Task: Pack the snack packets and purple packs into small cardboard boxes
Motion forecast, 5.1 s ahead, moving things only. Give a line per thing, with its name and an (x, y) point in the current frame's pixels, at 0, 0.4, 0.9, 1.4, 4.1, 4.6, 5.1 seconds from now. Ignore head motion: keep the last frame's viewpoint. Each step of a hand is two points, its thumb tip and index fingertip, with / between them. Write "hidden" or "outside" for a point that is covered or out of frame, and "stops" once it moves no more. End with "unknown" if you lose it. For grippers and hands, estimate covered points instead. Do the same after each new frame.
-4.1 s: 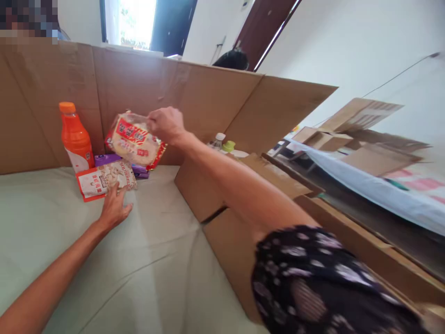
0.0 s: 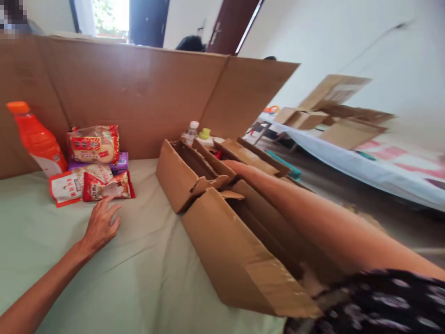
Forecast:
red snack packet: hidden (229, 130) (83, 159) (97, 170) stops
left hand: (116, 217)/(120, 207) (122, 215)/(120, 203) (103, 220)/(102, 210) (116, 208)/(118, 201) (82, 226)/(64, 206) (77, 229)/(65, 212) (76, 228)/(62, 207)
right hand: (206, 174)/(209, 174) (231, 132)/(240, 135) (100, 161)/(96, 160) (339, 176)/(312, 181) unknown

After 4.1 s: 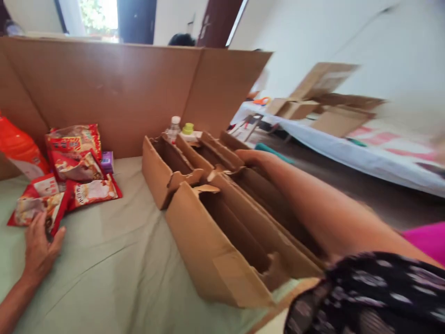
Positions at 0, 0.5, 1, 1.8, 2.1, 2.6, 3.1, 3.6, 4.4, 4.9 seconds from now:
purple tissue pack: hidden hidden hidden (244, 113) (76, 151) (26, 192) stops
small cardboard box: (222, 246) (222, 246) (222, 246) (222, 246) (222, 246) (222, 246) (197, 229) (117, 290) (102, 285) (51, 295)
left hand: (62, 228)/(45, 210) (59, 232)/(47, 215) (56, 230)/(44, 210) (57, 234)/(50, 217) (57, 237)/(50, 221) (56, 235)/(49, 220) (52, 231)/(46, 216) outside outside/(9, 280) outside

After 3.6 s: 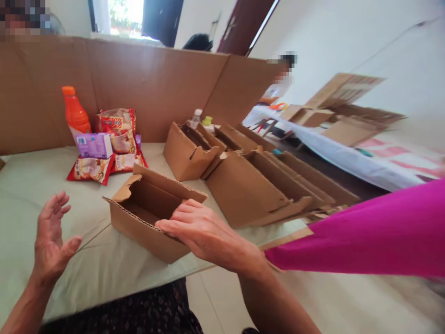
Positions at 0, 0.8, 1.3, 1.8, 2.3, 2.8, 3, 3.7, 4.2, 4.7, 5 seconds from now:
purple tissue pack: (94, 146) (94, 146) (94, 146) (93, 152) (99, 120) (98, 180) (107, 176) (97, 192) (100, 200) (99, 198) (100, 193)
small cardboard box: (154, 213) (137, 218) (105, 218) (115, 215) (113, 208) (110, 206) (113, 207) (115, 204) (104, 194) stops
left hand: (83, 232)/(60, 196) (97, 238)/(90, 194) (76, 236)/(56, 207) (76, 235)/(67, 208) (86, 231)/(74, 206) (74, 225)/(81, 207) (77, 219)/(84, 215) (68, 215)/(79, 217) (70, 217)/(78, 218) (68, 214)/(78, 214) (70, 214)/(74, 197)
right hand: (170, 228)/(158, 229) (159, 224)/(156, 207) (139, 192)/(131, 188) (94, 153)/(95, 142) (110, 131)/(117, 114) (111, 188)/(98, 164) (123, 184)/(108, 165) (112, 194)/(107, 185) (113, 205)/(106, 198) (113, 196)/(101, 196) (145, 168)/(139, 169)

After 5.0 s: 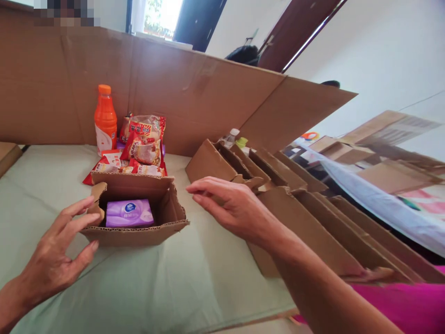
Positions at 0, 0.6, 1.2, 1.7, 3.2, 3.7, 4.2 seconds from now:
small cardboard box: (136, 213) (135, 212) (139, 221) (121, 240) hidden hidden hidden
small cardboard box: (216, 167) (216, 167) (216, 167) (216, 167) (216, 167) (231, 168) (206, 239)
left hand: (91, 236)/(100, 217) (99, 215)/(100, 193) (107, 243)/(110, 212) (82, 286)/(84, 239) unknown
right hand: (191, 194)/(180, 192) (174, 195)/(162, 178) (171, 236)/(162, 208) (160, 247)/(149, 219) (98, 211)/(95, 202) (233, 179)/(231, 180) (229, 279)/(211, 244)

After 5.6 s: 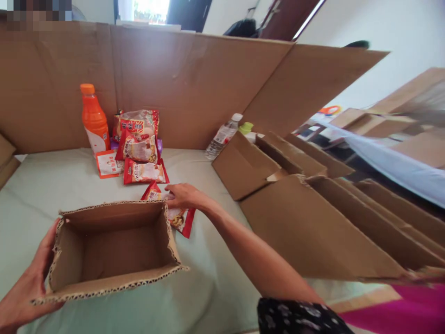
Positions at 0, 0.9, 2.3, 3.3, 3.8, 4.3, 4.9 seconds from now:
red snack packet: (170, 209) (108, 243) hidden hidden hidden hidden hidden
small cardboard box: (113, 250) (125, 243) (125, 242) outside hidden hidden hidden
small cardboard box: (320, 230) (320, 230) (320, 230) (320, 230) (320, 230) (282, 215) (143, 228)
left hand: (65, 294)/(57, 224) (84, 280)/(70, 217) (86, 277)/(98, 241) outside unknown
right hand: (167, 203)/(168, 195) (130, 242)/(130, 242) (168, 273)/(155, 238) (116, 250)/(110, 242) (186, 221)/(183, 210) (289, 229)/(290, 230) (170, 264)/(173, 252)

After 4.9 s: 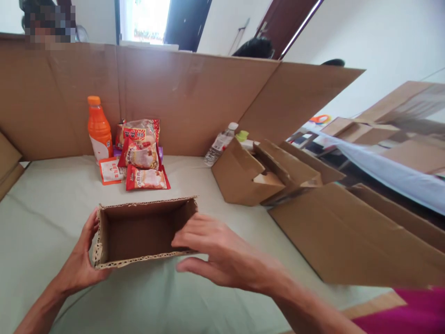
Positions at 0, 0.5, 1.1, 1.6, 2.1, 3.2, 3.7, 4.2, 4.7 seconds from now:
red snack packet: (140, 156) (134, 153) (154, 202) (122, 219) (132, 218) hidden hidden hidden hidden
small cardboard box: (147, 234) (142, 223) (138, 222) (141, 221) (137, 219) (138, 231) (18, 185) hidden hidden
left hand: (115, 260)/(96, 208) (109, 248)/(93, 210) (113, 250)/(94, 204) (110, 250)/(97, 207) (102, 252)/(86, 215) (98, 278)/(109, 240) (18, 197)/(5, 190) unknown
right hand: (178, 266)/(180, 255) (140, 154)/(137, 152) (176, 202)/(182, 217) (147, 220)/(147, 231) (184, 243)/(175, 208) (174, 244)/(164, 218) (66, 205)/(63, 190) (85, 218)/(81, 214) (249, 161)/(256, 154)

